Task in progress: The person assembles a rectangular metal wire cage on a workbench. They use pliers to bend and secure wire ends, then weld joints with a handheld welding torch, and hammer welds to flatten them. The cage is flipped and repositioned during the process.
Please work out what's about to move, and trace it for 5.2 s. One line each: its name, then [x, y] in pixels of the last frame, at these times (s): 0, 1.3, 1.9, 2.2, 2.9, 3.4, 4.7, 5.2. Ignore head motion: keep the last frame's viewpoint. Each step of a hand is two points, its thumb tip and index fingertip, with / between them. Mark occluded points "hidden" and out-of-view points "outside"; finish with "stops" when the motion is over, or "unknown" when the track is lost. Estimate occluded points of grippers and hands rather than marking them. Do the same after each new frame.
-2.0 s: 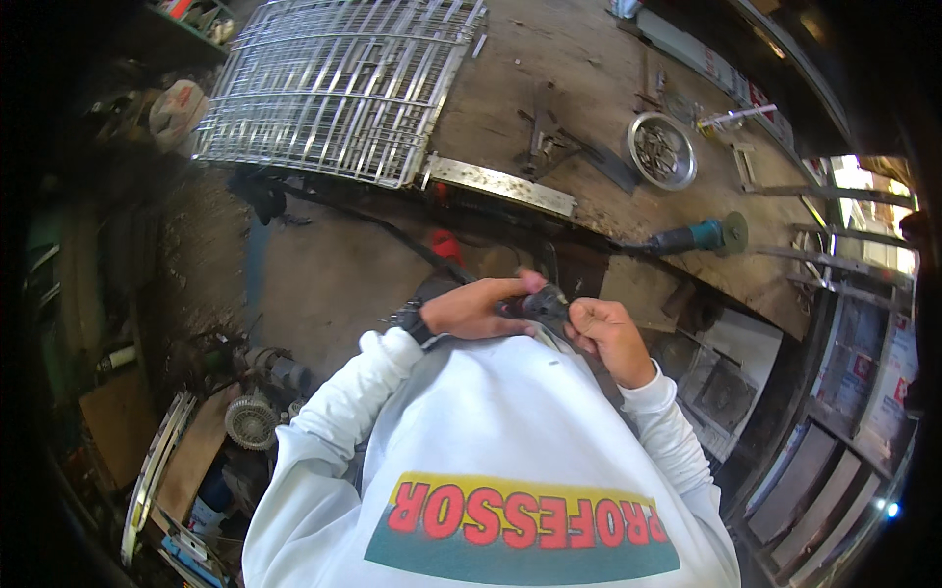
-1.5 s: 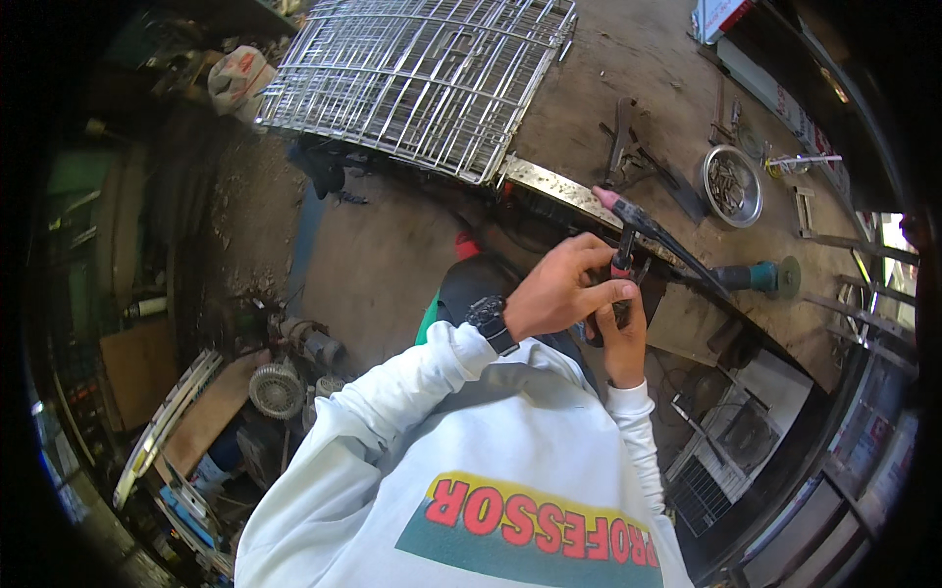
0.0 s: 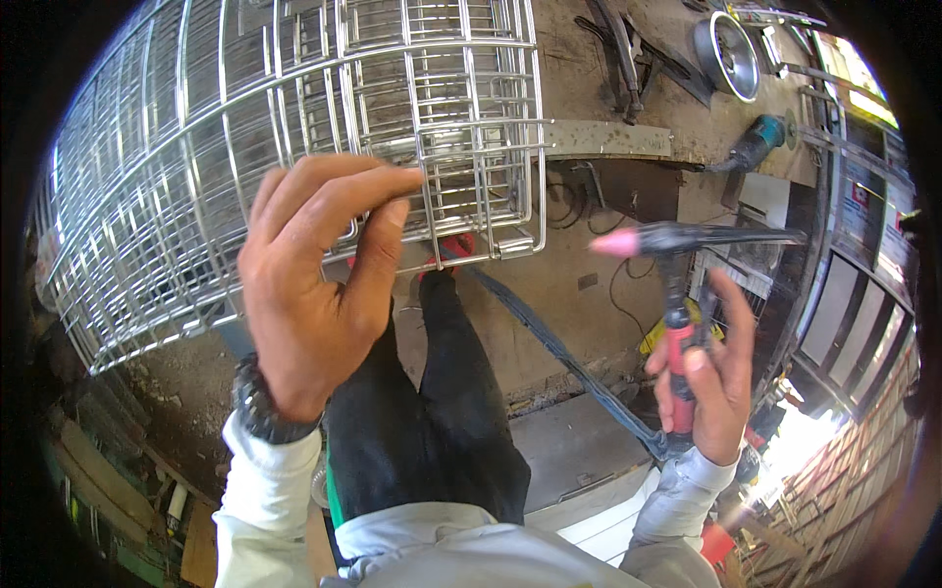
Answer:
TIG welding torch with red and black handle: [677, 320] [621, 309] [619, 314] [622, 311] [590, 335] [568, 352] [655, 307] [643, 308]
left hand: [383, 206]/[407, 183] [580, 250]/[597, 217] [567, 241]/[582, 218] [579, 246]/[590, 218] [546, 274]/[569, 245] [512, 295]/[534, 274] [432, 271]/[447, 230] [425, 272]/[450, 242]
right hand: [705, 342]/[720, 271] [640, 331]/[664, 259] [637, 335]/[665, 261] [643, 329]/[672, 259] [625, 348]/[665, 276] [596, 363]/[643, 290] [665, 316]/[674, 276] [657, 314]/[656, 281]

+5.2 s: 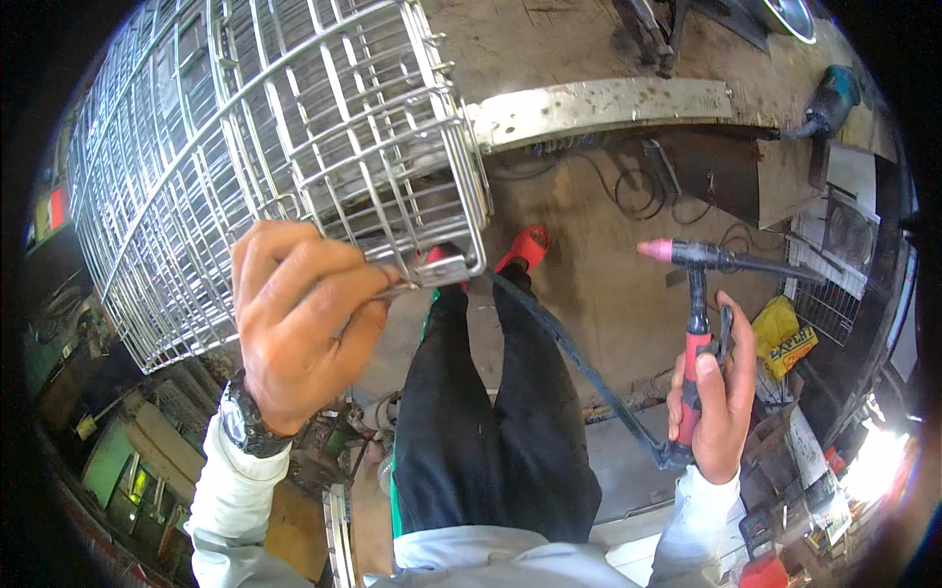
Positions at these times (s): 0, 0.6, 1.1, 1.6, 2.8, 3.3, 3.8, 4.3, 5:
TIG welding torch with red and black handle: [698, 332] [700, 307] [320, 444] [281, 429] [241, 389] [247, 403] [263, 427] [290, 430] [357, 422]
dark metal locking pliers: [642, 24] [642, 24] outside [762, 151] [507, 397] [494, 433] [523, 384] [582, 354] outside
left hand: [375, 300]/[377, 270] [582, 452]/[562, 336] [447, 472]/[437, 455] [361, 436]/[369, 433] [296, 409]/[309, 405] [304, 424]/[314, 416] [331, 428]/[336, 428] [378, 433]/[381, 428] [408, 468]/[414, 443]
right hand: [711, 345]/[720, 293] [699, 347]/[681, 286] [616, 16]/outside [723, 344]/[700, 187] [529, 477]/[545, 432] [549, 495]/[566, 442] [546, 441]/[562, 417] [616, 398]/[625, 376] [674, 39]/[679, 18]

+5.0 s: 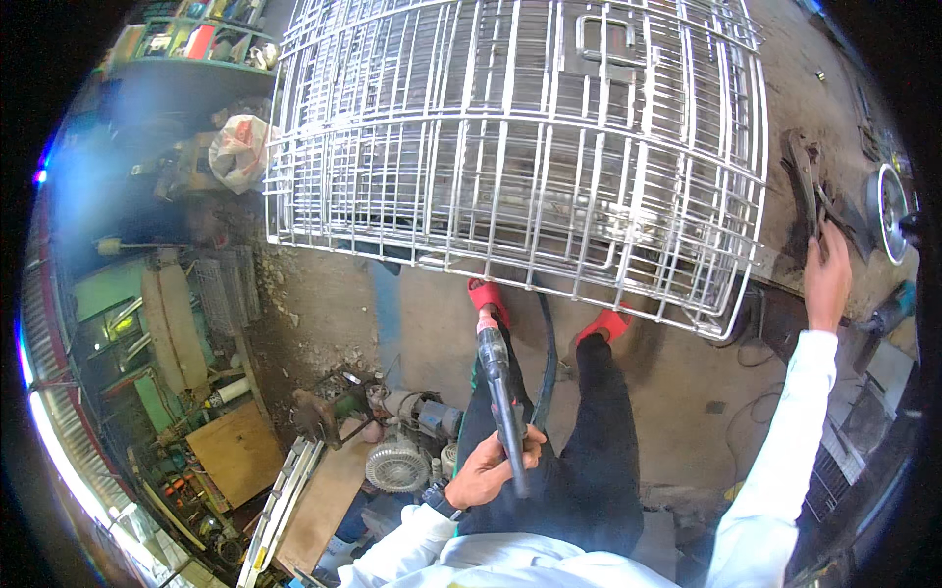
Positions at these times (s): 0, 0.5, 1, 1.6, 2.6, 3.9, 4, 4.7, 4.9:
TIG welding torch with red and black handle: [500, 404] [556, 421] outside [873, 490] [611, 576] outside outside [602, 526] [630, 449]
thin metal filler rod: hidden hidden hidden hidden hidden hidden hidden [236, 209] [297, 273]
left hand: [533, 459]/[542, 440] [498, 441]/[515, 406] [439, 412]/[455, 384] [734, 455]/[734, 417] [433, 469]/[434, 448] [367, 126]/[368, 126] [368, 125]/[369, 126] [246, 209]/[251, 201] [349, 284]/[342, 272]
right hand: [818, 239]/[826, 224] [490, 423]/[513, 395] [654, 571]/[640, 567] [863, 472]/[849, 483] [584, 558]/[585, 559] outside [506, 584]/[500, 582] [574, 521]/[584, 500] [609, 464]/[622, 444]

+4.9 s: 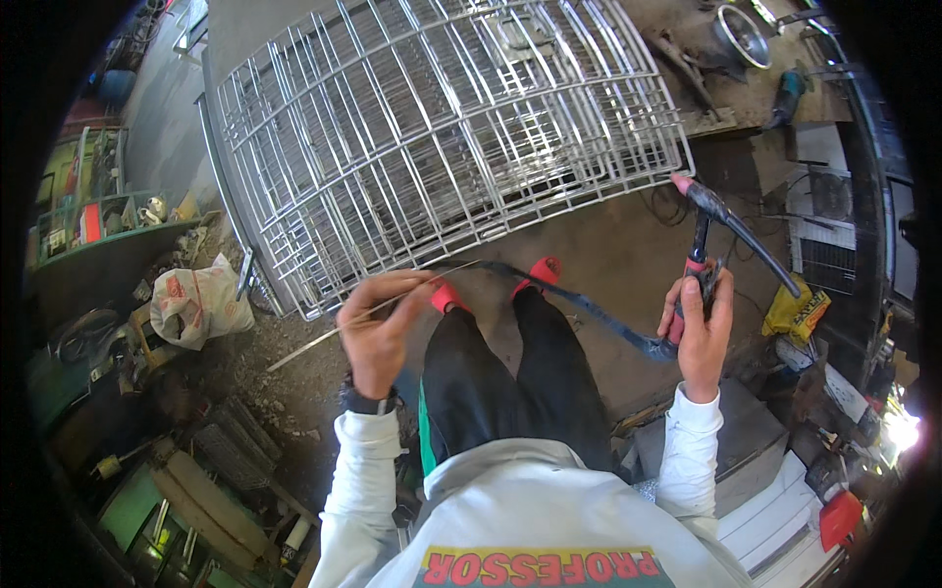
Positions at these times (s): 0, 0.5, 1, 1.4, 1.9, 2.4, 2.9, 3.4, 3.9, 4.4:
TIG welding torch with red and black handle: [695, 266] [636, 301] [631, 324] [562, 306] [563, 306] [565, 307] [568, 308] [569, 307] [618, 341] [620, 344]
thin metal filler rod: [368, 313] [410, 292] [423, 288] [423, 290] [420, 293] [422, 289] [427, 290] [430, 283] [418, 276] [405, 268]
left hand: [423, 294]/[413, 287] [459, 267]/[441, 266] [460, 267]/[442, 263] [455, 268]/[444, 261] [454, 268]/[445, 259] [456, 266]/[446, 258] [460, 274]/[451, 259] [462, 266]/[452, 258] [538, 216]/[539, 204] [439, 256]/[431, 254]
right hand: [692, 280]/[687, 272] [627, 313]/[678, 290] [624, 328]/[680, 308] [556, 316]/[599, 282] [556, 313]/[604, 282] [555, 318]/[601, 284] [559, 322]/[606, 290] [561, 317]/[615, 287] [611, 353]/[653, 332] [618, 357]/[652, 335]

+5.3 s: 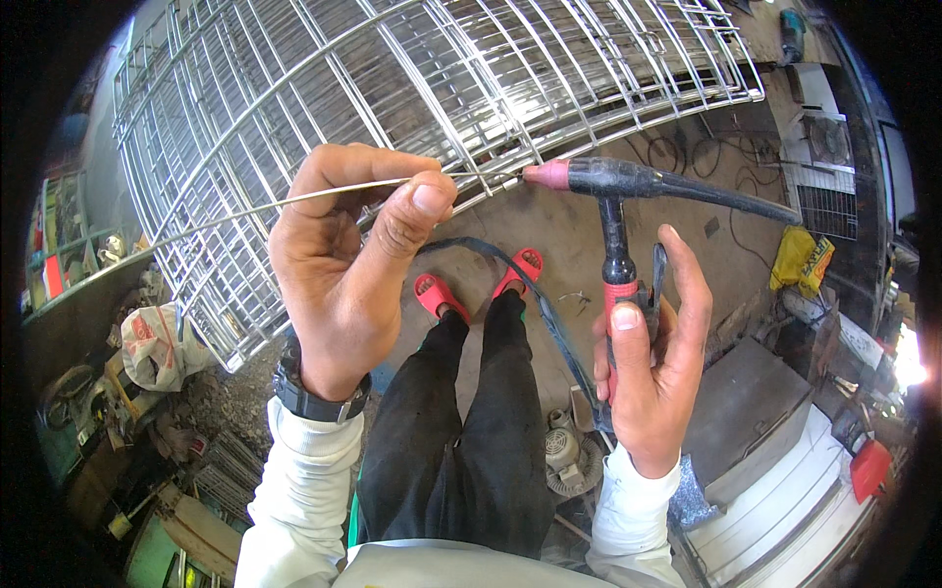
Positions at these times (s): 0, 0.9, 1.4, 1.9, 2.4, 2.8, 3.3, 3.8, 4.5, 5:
TIG welding torch with red and black handle: [620, 281] [621, 284] [644, 326] [620, 289] [618, 293] [612, 296] [672, 314] [547, 263] [292, 423] [305, 418]
dark metal locking pliers: hidden hidden hidden hidden hidden hidden hidden hidden outside [772, 19]
thin metal filler rod: [280, 203] [294, 197] [247, 292] [256, 294] [269, 300] [253, 293] [235, 274] [439, 314] [325, 457] [324, 449]
left hand: [439, 197]/[420, 168] [370, 196]/[348, 160] [291, 278]/[269, 252] [320, 270]/[301, 248] [335, 280]/[314, 258] [301, 275]/[284, 256] [275, 255]/[283, 238] [496, 339]/[507, 311] [350, 457]/[357, 441] [350, 451]/[362, 433]
right hand: [625, 309]/[661, 244] [629, 322]/[678, 251] [644, 343]/[681, 301] [621, 314]/[663, 245] [617, 324]/[658, 258] [608, 317]/[659, 259] [671, 330]/[685, 290] [674, 348]/[694, 201] [688, 9]/outside [779, 58]/[778, 35]

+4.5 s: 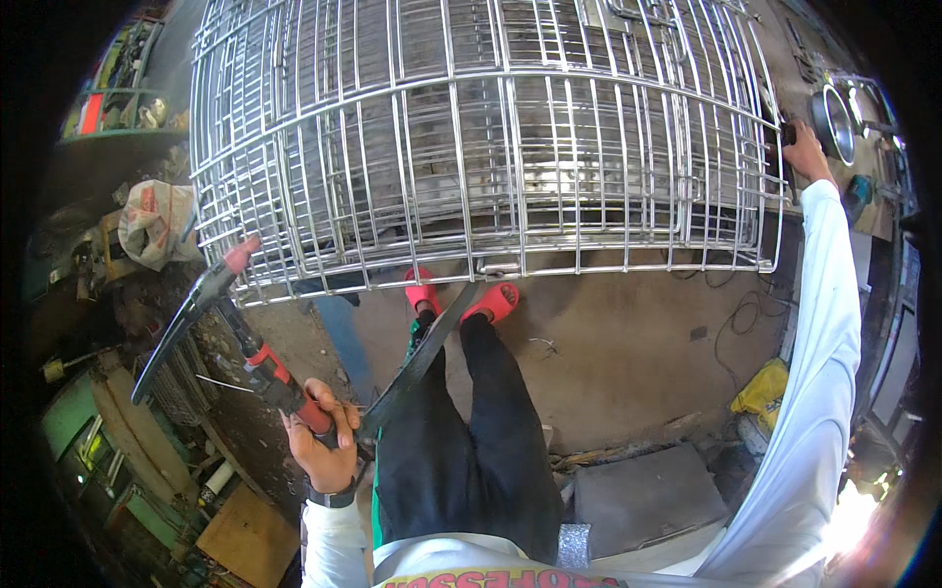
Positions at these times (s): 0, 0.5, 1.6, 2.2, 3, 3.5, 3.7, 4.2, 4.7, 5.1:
TIG welding torch with red and black handle: [258, 356] [269, 356] [243, 352] [228, 369] [229, 343] [236, 352] [245, 352] [251, 365] [349, 350] [524, 459]
dark metal locking pliers: [787, 140] [841, 195] [494, 343] [503, 306] [522, 310] [660, 389] [816, 284] [822, 160] outside hidden
thin metal filler rod: [272, 395] [275, 388] [241, 368] [233, 381] [222, 363] [224, 373] [232, 374] [236, 412] [258, 423] [166, 308]
left hand: [294, 405]/[305, 394] [295, 399]/[311, 388] [260, 379]/[279, 379] [246, 390]/[268, 383] [294, 391]/[279, 351] [259, 390]/[289, 373] [272, 393]/[293, 385] [264, 414]/[272, 396] [306, 404]/[314, 400] [187, 307]/[201, 307]
right hand: [773, 145]/[792, 122] [828, 232]/[840, 209] [512, 416]/[523, 405] [505, 315]/[514, 309] [509, 335]/[526, 317] [651, 400]/[647, 393] [803, 308]/[810, 306] [825, 189]/[832, 179] [303, 410]/[328, 356] [495, 461]/[590, 428]

